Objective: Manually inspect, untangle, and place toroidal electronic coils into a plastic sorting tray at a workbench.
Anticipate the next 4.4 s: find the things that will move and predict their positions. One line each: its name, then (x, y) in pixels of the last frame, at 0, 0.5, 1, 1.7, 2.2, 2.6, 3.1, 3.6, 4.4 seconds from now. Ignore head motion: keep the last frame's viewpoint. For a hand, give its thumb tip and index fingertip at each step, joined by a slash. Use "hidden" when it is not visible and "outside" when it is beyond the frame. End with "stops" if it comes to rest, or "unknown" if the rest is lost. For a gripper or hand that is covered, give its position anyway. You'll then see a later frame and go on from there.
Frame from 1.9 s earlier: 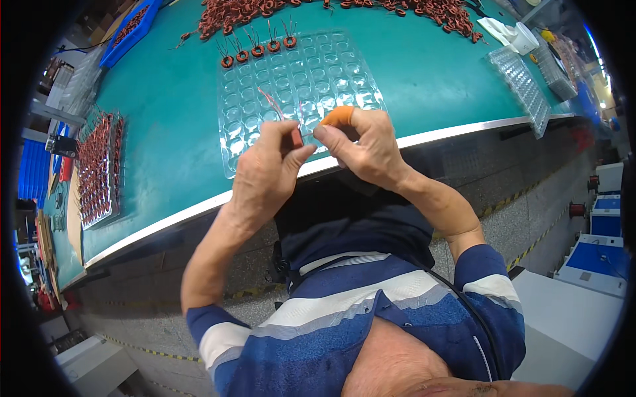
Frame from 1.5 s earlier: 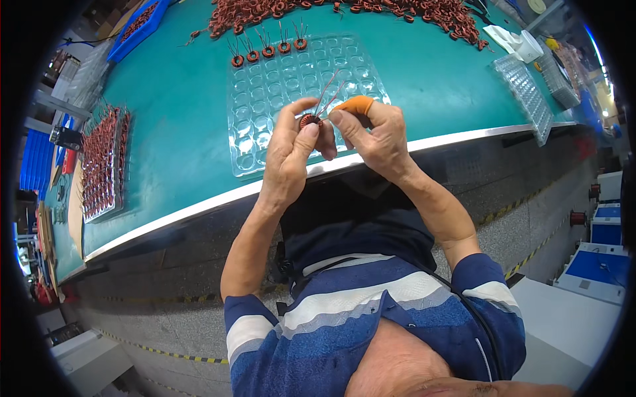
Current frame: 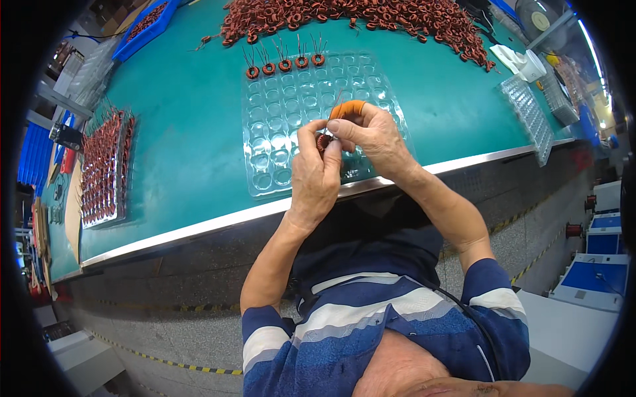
red toroidal coil with wire leads: (325, 143) (334, 57) stops
red toroidal coil with wire leads: hidden hidden (351, 22) (352, 117) (373, 164) (374, 155) (370, 159) (362, 154) (366, 162)
left hand: (334, 140)/(324, 125) (344, 156)/(339, 139) (350, 165)/(349, 151) (353, 146)/(335, 114) (385, 171)/(384, 146) (387, 163)/(382, 143) (383, 170)/(386, 150) (375, 162)/(376, 137) (376, 169)/(376, 150)
right hand: (331, 122)/(331, 119) (334, 50)/(340, 45) (355, 19)/(365, 13) (375, 113)/(371, 105) (395, 141)/(381, 141) (412, 168)/(418, 163) (407, 149)/(401, 151) (405, 160)/(390, 149) (411, 154)/(401, 139)

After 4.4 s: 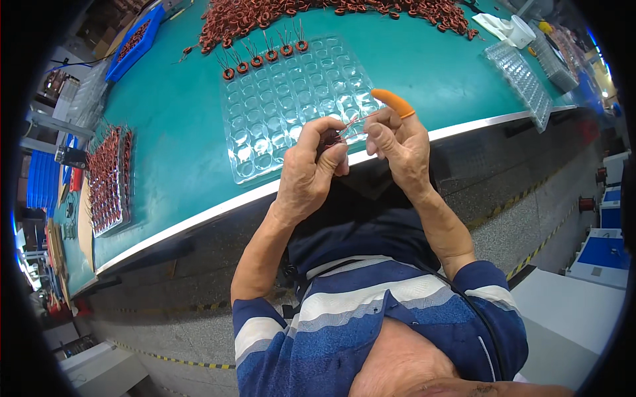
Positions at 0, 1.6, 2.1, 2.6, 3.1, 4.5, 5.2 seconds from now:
red toroidal coil with wire leads: (331, 139) (336, 162) (335, 153) (339, 150) (332, 160) (301, 153) (298, 147)
left hand: (342, 145)/(340, 126) (350, 161)/(354, 152) (343, 147)/(351, 150) (347, 153)/(345, 135) (335, 173)/(334, 152) (311, 164)/(297, 146) (301, 141)/(311, 132)
right hand: (374, 125)/(365, 112) (362, 151)/(363, 143) (363, 135)/(362, 128) (359, 136)/(354, 144) (346, 143)/(345, 154) (319, 143)/(317, 151) (314, 140)/(319, 142)

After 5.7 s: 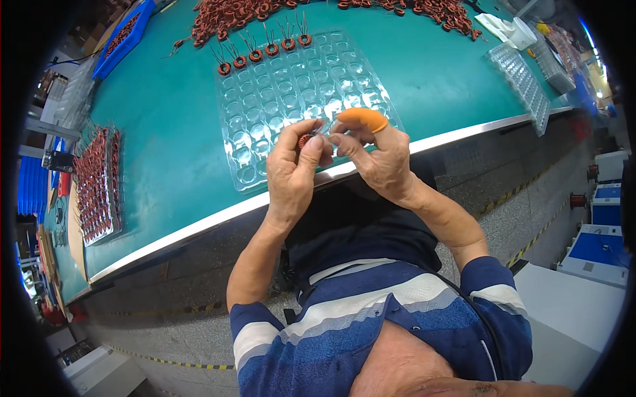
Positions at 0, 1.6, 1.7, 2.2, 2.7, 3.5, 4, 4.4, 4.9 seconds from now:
red toroidal coil with wire leads: (305, 40) (305, 40) (305, 40) (277, 45) (250, 49) stops
red toroidal coil with wire leads: (308, 142) (330, 48) (330, 48) (293, 47) (265, 44) stops
red toroidal coil with wire leads: hidden hidden hidden (362, 11) (349, 57) (306, 76) (300, 71) (301, 69) (292, 55)
clear plastic sorting tray: (305, 103) (305, 103) (305, 103) (271, 110) (244, 116) stops
left hand: (317, 137)/(320, 124) (334, 171)/(334, 132) (338, 174)/(338, 126) (297, 182)/(295, 131) (329, 94)/(317, 58) (310, 73)/(310, 75) (292, 61)/(304, 62) (289, 58)/(300, 62) (306, 55)/(304, 44)
right hand: (337, 139)/(341, 113) (354, 7)/outside (355, 6)/outside (363, 17)/(364, 8) (359, 33)/(349, 36) (322, 54)/(314, 54) (312, 56)/(312, 55) (314, 65)/(324, 61) (332, 43)/(327, 50)

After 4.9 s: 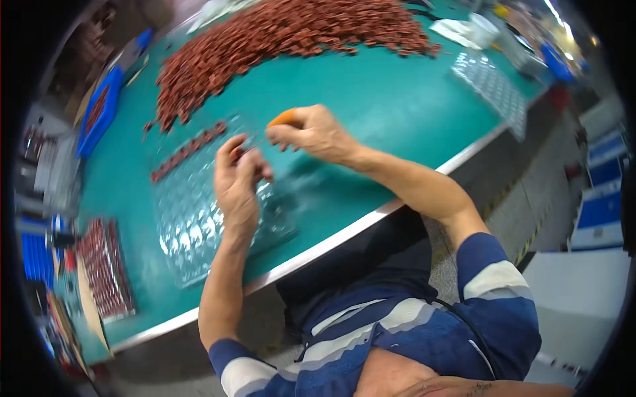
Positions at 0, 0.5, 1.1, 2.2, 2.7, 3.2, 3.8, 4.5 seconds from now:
red toroidal coil with wire leads: (237, 155) (245, 163) (260, 169) (251, 170) (260, 172) (250, 168) (242, 136) (221, 132)
left hand: (248, 153)/(245, 137) (255, 163)/(254, 152) (269, 159)/(276, 155) (260, 166)/(259, 154) (276, 177)/(262, 167) (251, 163)/(260, 152) (269, 164)/(269, 156) (285, 178)/(283, 169)
right hand: (270, 131)/(270, 135) (270, 122)/(267, 134) (270, 130)/(280, 138) (260, 148)/(270, 157) (269, 161)/(277, 159) (260, 146)/(263, 146) (247, 113)/(251, 108) (233, 81)/(249, 71)

